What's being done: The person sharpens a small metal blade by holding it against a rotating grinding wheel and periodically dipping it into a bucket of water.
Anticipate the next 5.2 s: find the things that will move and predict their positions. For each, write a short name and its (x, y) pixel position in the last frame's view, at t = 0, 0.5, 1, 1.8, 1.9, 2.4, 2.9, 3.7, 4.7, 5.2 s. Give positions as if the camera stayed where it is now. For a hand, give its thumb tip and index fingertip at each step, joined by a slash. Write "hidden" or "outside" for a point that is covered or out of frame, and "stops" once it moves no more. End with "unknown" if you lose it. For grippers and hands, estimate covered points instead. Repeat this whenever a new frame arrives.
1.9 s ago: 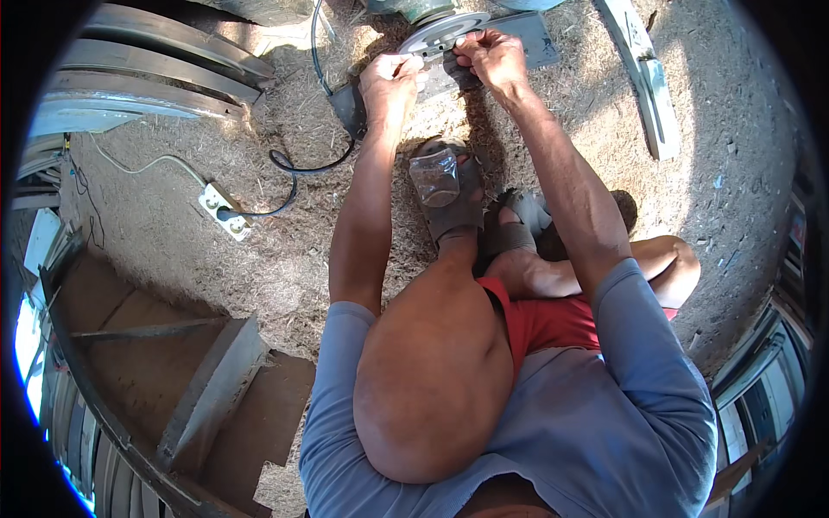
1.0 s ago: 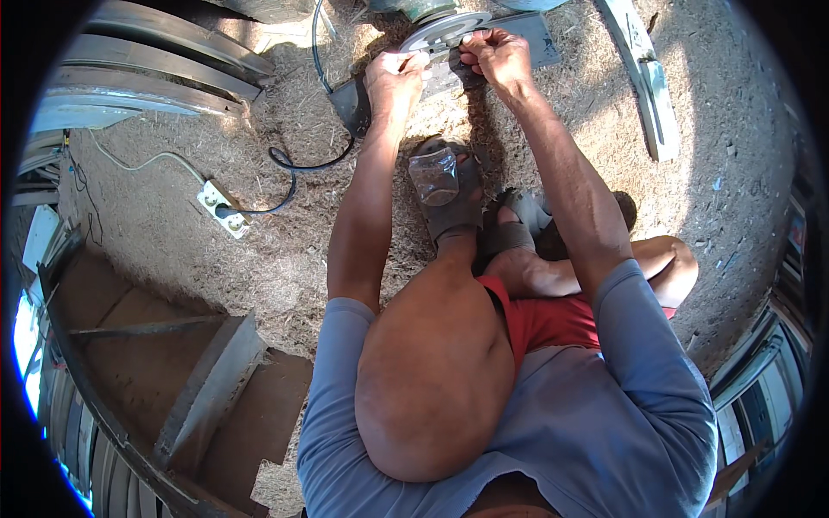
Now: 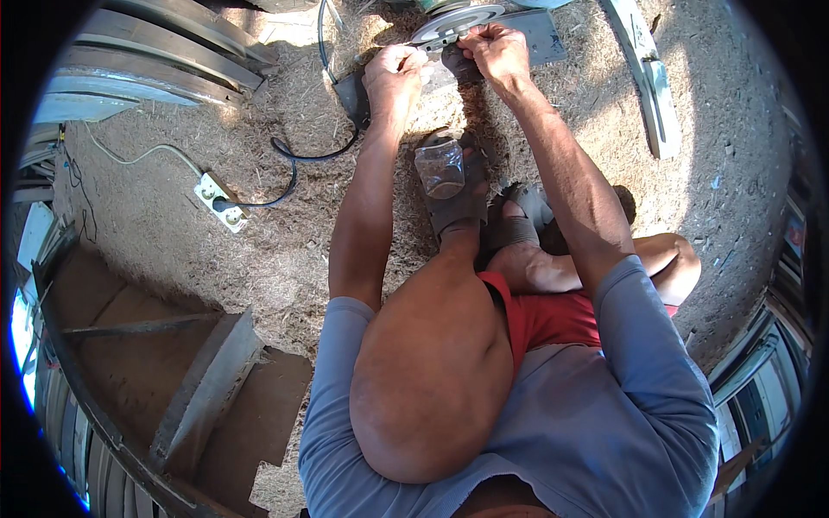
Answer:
small slotted metal blade: (443, 41) (436, 44) (440, 43) (448, 41) (446, 42) (449, 40) (437, 44) (429, 47) (431, 100) (452, 106)
left hand: (420, 57)/(416, 53) (414, 60)/(411, 59) (418, 57)/(415, 53) (424, 53)/(424, 53) (424, 54)/(424, 53) (426, 54)/(424, 53) (416, 59)/(413, 55) (404, 63)/(404, 62) (408, 86)/(410, 67) (444, 109)/(423, 67)
right hand: (469, 39)/(463, 38) (460, 43)/(464, 42) (468, 43)/(461, 40) (476, 37)/(471, 37) (475, 35)/(472, 37) (472, 34)/(472, 36) (463, 42)/(466, 41) (453, 45)/(455, 45) (455, 113)/(453, 110) (464, 115)/(460, 110)

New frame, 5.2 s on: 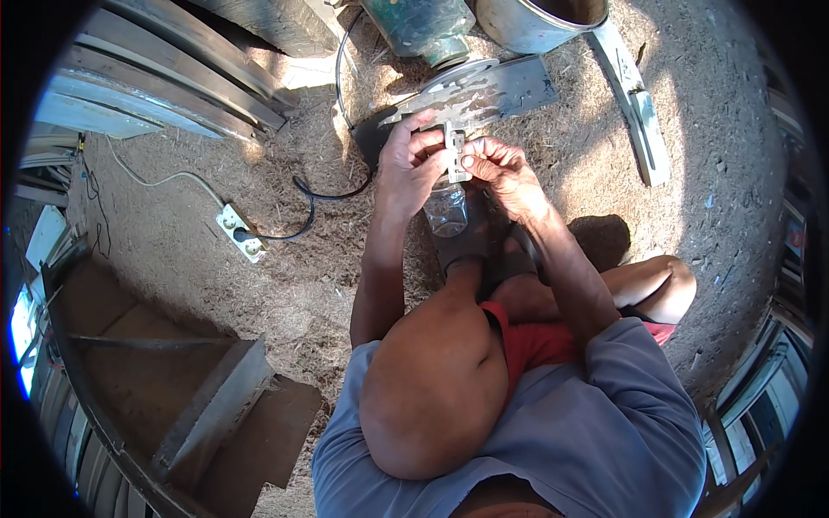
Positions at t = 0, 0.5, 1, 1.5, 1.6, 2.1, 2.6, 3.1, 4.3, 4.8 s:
small slotted metal blade: (456, 152) (472, 144) (573, 140) (596, 152) (595, 152) (587, 151) (580, 151) (548, 176) (532, 183) (539, 172)
left hand: (449, 155)/(430, 116) (480, 187)/(461, 117) (584, 182)/(568, 121) (619, 187)/(594, 146) (618, 184)/(592, 145) unknown
right hand: (466, 159)/(463, 155) (488, 156)/(484, 152) (587, 160)/(577, 154) (611, 165)/(598, 169) (610, 165)/(597, 168) (601, 163)/(590, 168) (595, 163)/(583, 165) (564, 187)/(552, 180) (550, 195)/(540, 191) (563, 180)/(560, 178)

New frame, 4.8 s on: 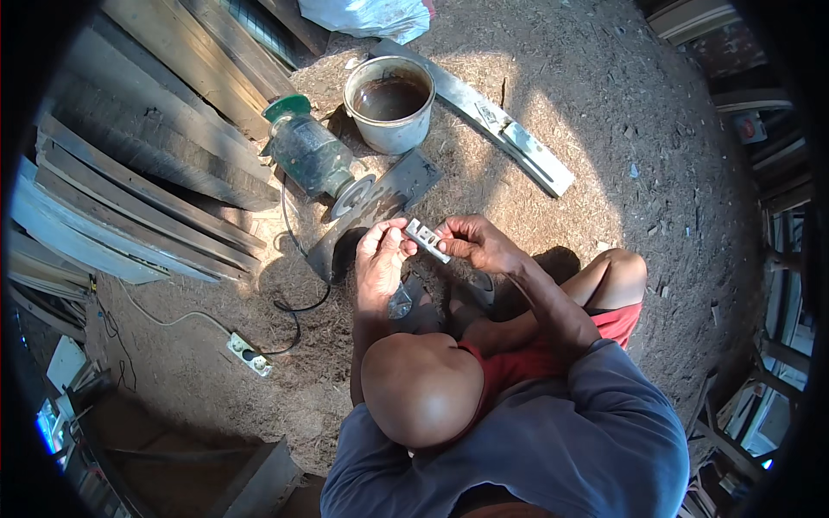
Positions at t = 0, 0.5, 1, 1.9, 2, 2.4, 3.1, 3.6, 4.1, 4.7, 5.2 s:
small slotted metal blade: (427, 241) (556, 177) (495, 109) (505, 118) (506, 120) (510, 124) (517, 173) (490, 148) (494, 145) (495, 149) (506, 160)
left hand: (395, 232)/(399, 220) (384, 254)/(391, 243) (385, 263)/(392, 249) (377, 294)/(379, 277) (380, 295)/(381, 278) (400, 277)/(406, 264) (414, 270)/(421, 260) (416, 270)/(422, 261) (428, 271)/(433, 262) (415, 279)/(417, 266) (427, 275)/(430, 263)
right hand: (447, 238)/(446, 237) (558, 178)/(561, 181) (504, 121)/(501, 119) (401, 86)/(413, 91) (400, 87)/(407, 88) (516, 125)/(514, 125) (515, 176)/(518, 173) (496, 152)/(501, 151) (500, 155)/(505, 154) (501, 155)/(507, 157) (509, 167)/(515, 169)

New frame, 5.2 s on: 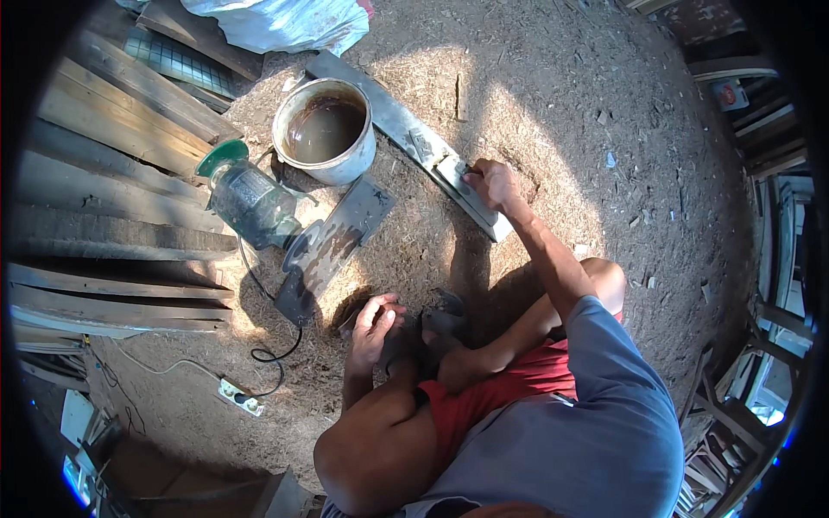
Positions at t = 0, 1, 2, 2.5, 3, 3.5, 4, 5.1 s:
small slotted metal blade: (465, 170) (416, 240) (377, 286) (384, 291) (416, 270) (409, 274) (434, 232) (322, 124)
left hand: (391, 313)/(394, 298) (385, 277)/(376, 259) (362, 284)/(361, 277) (367, 283)/(371, 280) (380, 282)/(375, 262) (377, 281)/(379, 265) (380, 288)/(374, 268) (360, 334)/(362, 310)
right hand: (468, 178)/(476, 178) (416, 232)/(416, 237) (386, 289)/(385, 293) (391, 293)/(390, 290) (422, 277)/(423, 276) (417, 278)/(419, 278) (438, 238)/(441, 239) (341, 110)/(346, 104)

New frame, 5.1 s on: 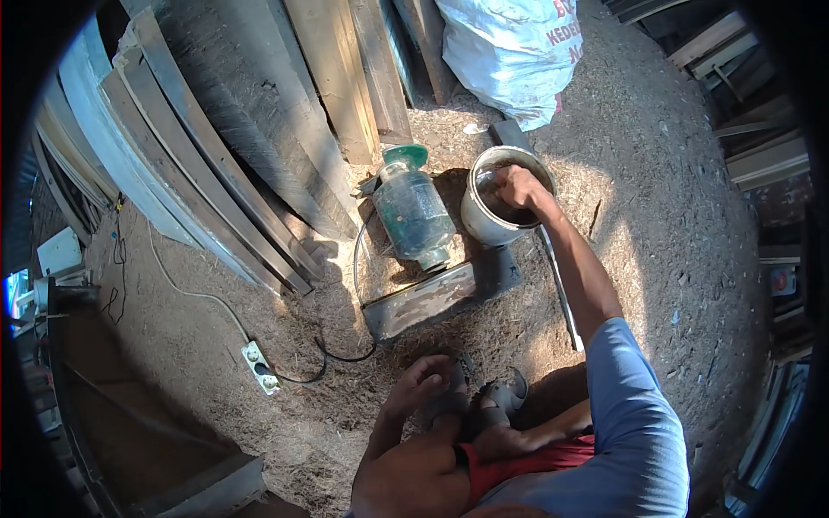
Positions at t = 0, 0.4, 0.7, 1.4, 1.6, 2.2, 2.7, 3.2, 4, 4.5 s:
small slotted metal blade: (488, 179) (579, 237) (569, 279) (578, 247) (550, 257) (475, 339) (461, 356) (458, 355) (465, 355) (468, 357)
left hand: (447, 374)/(452, 355) (471, 372)/(477, 354) (476, 374)/(482, 356) (487, 370)/(490, 355) (463, 355)/(460, 340) (471, 334)/(468, 327) (449, 343)/(460, 337) (446, 344)/(460, 343) (459, 347)/(460, 333) (451, 336)/(459, 329)
right hand: (511, 178)/(516, 175) (577, 239)/(579, 239) (576, 287)/(578, 285) (577, 252)/(581, 253) (549, 265)/(550, 268) (484, 346)/(482, 348) (473, 358)/(467, 363) (474, 362)/(467, 367) (473, 361)/(472, 368) (477, 363)/(475, 369)

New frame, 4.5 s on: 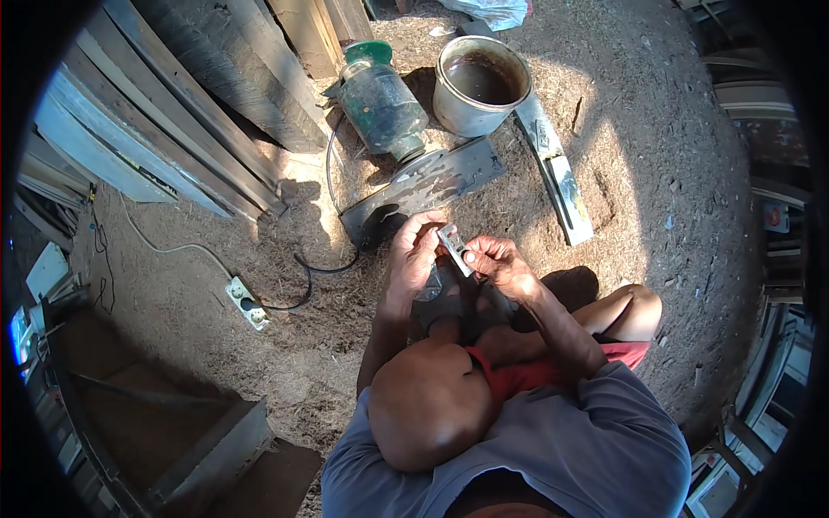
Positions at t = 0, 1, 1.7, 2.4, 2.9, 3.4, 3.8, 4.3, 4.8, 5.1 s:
small slotted metal blade: (456, 250) (475, 234) (468, 234) (461, 246) (456, 248) (450, 246) (428, 199) (421, 182) stops
left hand: (435, 228)/(443, 221) (467, 226)/(470, 221) (461, 227)/(463, 228) (440, 232)/(454, 212) (451, 250)/(464, 239) (430, 238)/(431, 227) (414, 210)/(409, 207) (406, 197)/(400, 195) stops
right hand: (466, 255)/(465, 263) (489, 252)/(489, 241) (485, 249)/(482, 240) (475, 255)/(470, 252) (472, 258)/(464, 256) (467, 245)/(458, 245) (445, 193)/(447, 198) (437, 176)/(437, 177) stops

